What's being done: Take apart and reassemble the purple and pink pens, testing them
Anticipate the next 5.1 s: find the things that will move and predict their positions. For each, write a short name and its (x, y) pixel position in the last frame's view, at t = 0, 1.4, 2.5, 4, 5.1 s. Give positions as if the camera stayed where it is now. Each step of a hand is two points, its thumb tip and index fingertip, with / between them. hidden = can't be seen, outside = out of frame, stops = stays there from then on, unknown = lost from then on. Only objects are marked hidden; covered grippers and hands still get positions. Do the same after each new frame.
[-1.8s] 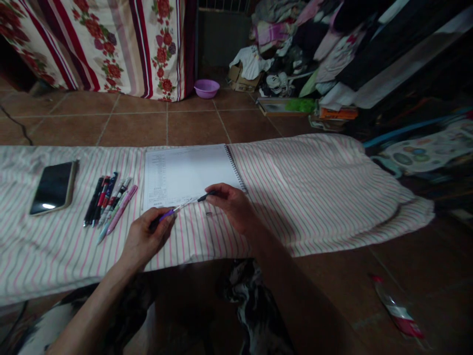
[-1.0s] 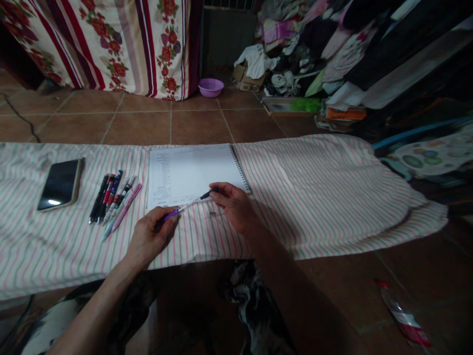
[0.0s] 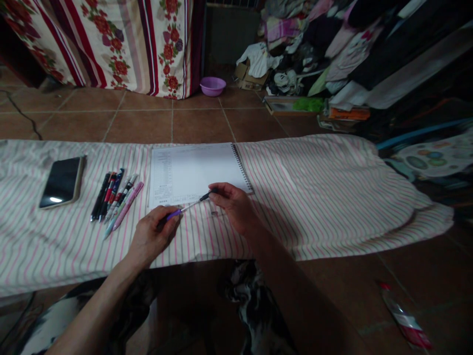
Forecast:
purple pen barrel: (171, 216) (175, 215) (176, 213) (182, 213) (182, 214)
black pen grip with refill: (206, 195) (197, 202) (193, 206) (194, 211) (195, 210)
left hand: (178, 217)/(178, 211) (182, 216)/(183, 211) (183, 217)/(185, 210) stops
right hand: (209, 195)/(210, 188) (200, 202)/(200, 196) (197, 207)/(197, 202) (196, 206)/(197, 211) (194, 211)/(194, 211)

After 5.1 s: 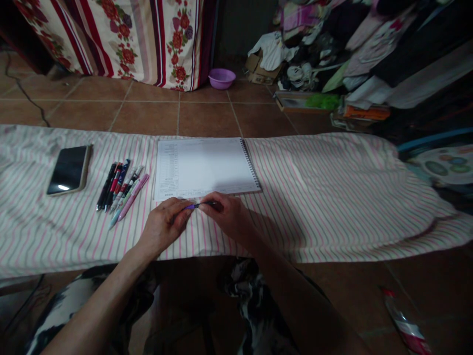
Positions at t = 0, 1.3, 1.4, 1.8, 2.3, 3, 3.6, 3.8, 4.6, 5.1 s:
purple pen barrel: (188, 208) (184, 205) (184, 205) (184, 203) (189, 198) (196, 197) stops
black pen grip with refill: (201, 205) (201, 198) (202, 194) (203, 193) (207, 187) (216, 187) (213, 185) stops
left hand: (190, 211)/(195, 205) (191, 208)/(194, 204) (190, 206)/(193, 203) (191, 205)/(194, 203) (197, 199)/(197, 194) stops
right hand: (201, 206)/(201, 206) (198, 198)/(201, 197) (199, 199)/(200, 189) (201, 196)/(198, 190) (210, 190)/(207, 177) (214, 185)/(212, 192) (214, 187)/(209, 180) (214, 186)/(211, 187) (213, 188)/(207, 181) (212, 186)/(211, 192)

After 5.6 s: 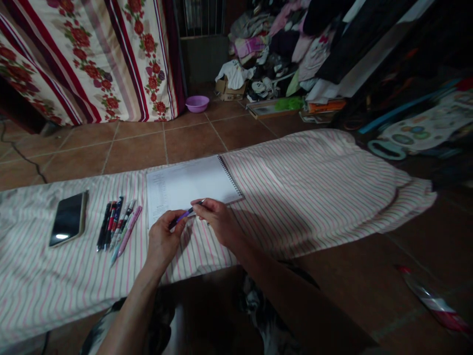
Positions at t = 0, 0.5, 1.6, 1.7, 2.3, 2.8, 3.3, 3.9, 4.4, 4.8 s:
purple pen barrel: (181, 218) (182, 217) (182, 217) (182, 217) (183, 218) (184, 216) (185, 216) (176, 206) (172, 209) (174, 210)
black pen grip with refill: (194, 207) (195, 208) (195, 208) (195, 208) (196, 207) (198, 207) (198, 206) (198, 198) stops
left hand: (186, 217)/(186, 214) (186, 218)/(187, 215) (186, 218)/(187, 215) (186, 218)/(186, 215) (187, 218)/(187, 216) (187, 218)/(188, 216) (189, 218)/(189, 212) (179, 209)/(180, 205) stops
right hand: (194, 206)/(191, 206) (193, 205)/(193, 209) (193, 208)/(190, 205) (192, 208)/(190, 206) (192, 206)/(194, 214) (196, 205)/(198, 215) (195, 205)/(194, 208) (198, 196)/(200, 199) (192, 200)/(192, 201) (193, 199)/(193, 203)

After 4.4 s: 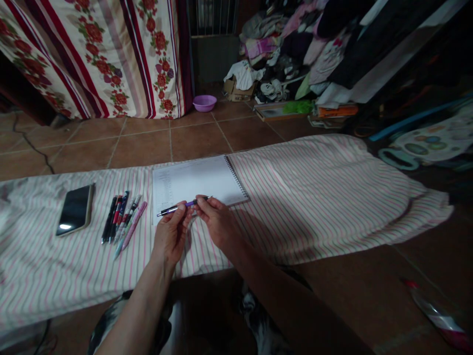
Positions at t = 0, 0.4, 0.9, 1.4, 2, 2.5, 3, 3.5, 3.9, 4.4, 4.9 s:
purple pen barrel: (178, 207) (180, 207) (179, 209) (178, 207) (178, 208) (178, 208) (178, 208) (177, 209) (164, 209) (167, 210) (169, 210)
black pen grip with refill: (202, 199) (204, 199) (202, 199) (201, 199) (202, 199) (202, 199) (202, 198) (202, 199) (187, 202) (190, 205) (193, 208)
small metal pen tip: hidden hidden hidden hidden hidden hidden hidden hidden (213, 223) (212, 215) (212, 207)
left hand: (183, 209)/(184, 203) (187, 208)/(185, 203) (186, 207)/(184, 205) (186, 206)/(184, 204) (185, 208)/(184, 204) (184, 208)/(184, 205) (185, 207)/(183, 204) (185, 207)/(183, 204) (170, 209)/(171, 206) (171, 211)/(173, 208) (176, 210)/(178, 209)
right hand: (198, 199)/(199, 200) (200, 198)/(199, 202) (198, 199)/(196, 201) (199, 198)/(197, 204) (198, 198)/(196, 201) (199, 198)/(196, 200) (199, 198)/(196, 200) (199, 199)/(197, 201) (213, 215)/(209, 212) (214, 223)/(210, 221) (214, 211)/(208, 207)

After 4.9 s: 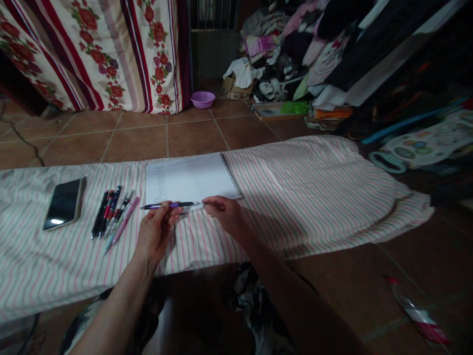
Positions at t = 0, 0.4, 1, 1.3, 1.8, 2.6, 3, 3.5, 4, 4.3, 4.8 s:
left hand: (168, 206)/(170, 204) (172, 205)/(171, 206) (177, 204)/(175, 204) (177, 204)/(176, 204) (180, 207)/(177, 204) (181, 207)/(178, 204) (181, 207)/(177, 205) (174, 208)/(174, 205) stops
right hand: (207, 207)/(202, 203) (205, 207)/(199, 203) (202, 209)/(198, 205) (203, 210)/(200, 206) (202, 210)/(198, 207) (203, 210)/(198, 208) (203, 207)/(200, 214) (199, 205)/(198, 200) (201, 203)/(200, 211) (199, 206)/(198, 200) (200, 204)/(198, 203)

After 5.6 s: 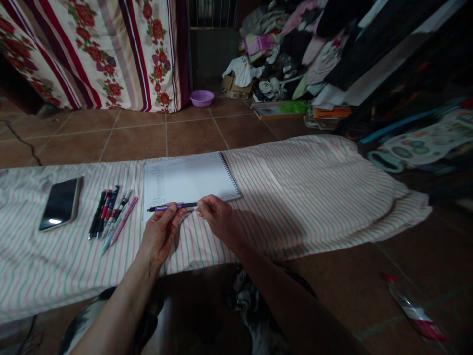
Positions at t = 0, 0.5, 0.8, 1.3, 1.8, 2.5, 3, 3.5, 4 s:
purple pen barrel: (166, 207) (166, 207) (165, 207) (165, 207) (165, 207) (166, 208) (167, 208) (162, 199) (177, 196)
black pen grip with refill: (189, 204) (189, 204) (188, 205) (189, 203) (188, 202) (189, 204) (187, 201) (187, 193) (197, 188)
small metal pen tip: (198, 204) (197, 203) (197, 203) (197, 203) (197, 202) (197, 203) (196, 198) (195, 191) (203, 186)
left hand: (174, 207)/(173, 206) (174, 207)/(173, 206) (173, 207)/(173, 204) (174, 207)/(174, 204) (173, 207)/(172, 206) (176, 207)/(174, 205) (175, 208)/(174, 204) (170, 211)/(169, 197) (171, 202)/(177, 202)
right hand: (200, 202)/(199, 208) (198, 205)/(196, 206) (198, 205)/(197, 207) (198, 203)/(196, 205) (197, 204)/(195, 202) (199, 201)/(200, 209) (195, 199)/(193, 196) (196, 188)/(196, 192) (204, 183)/(204, 188)

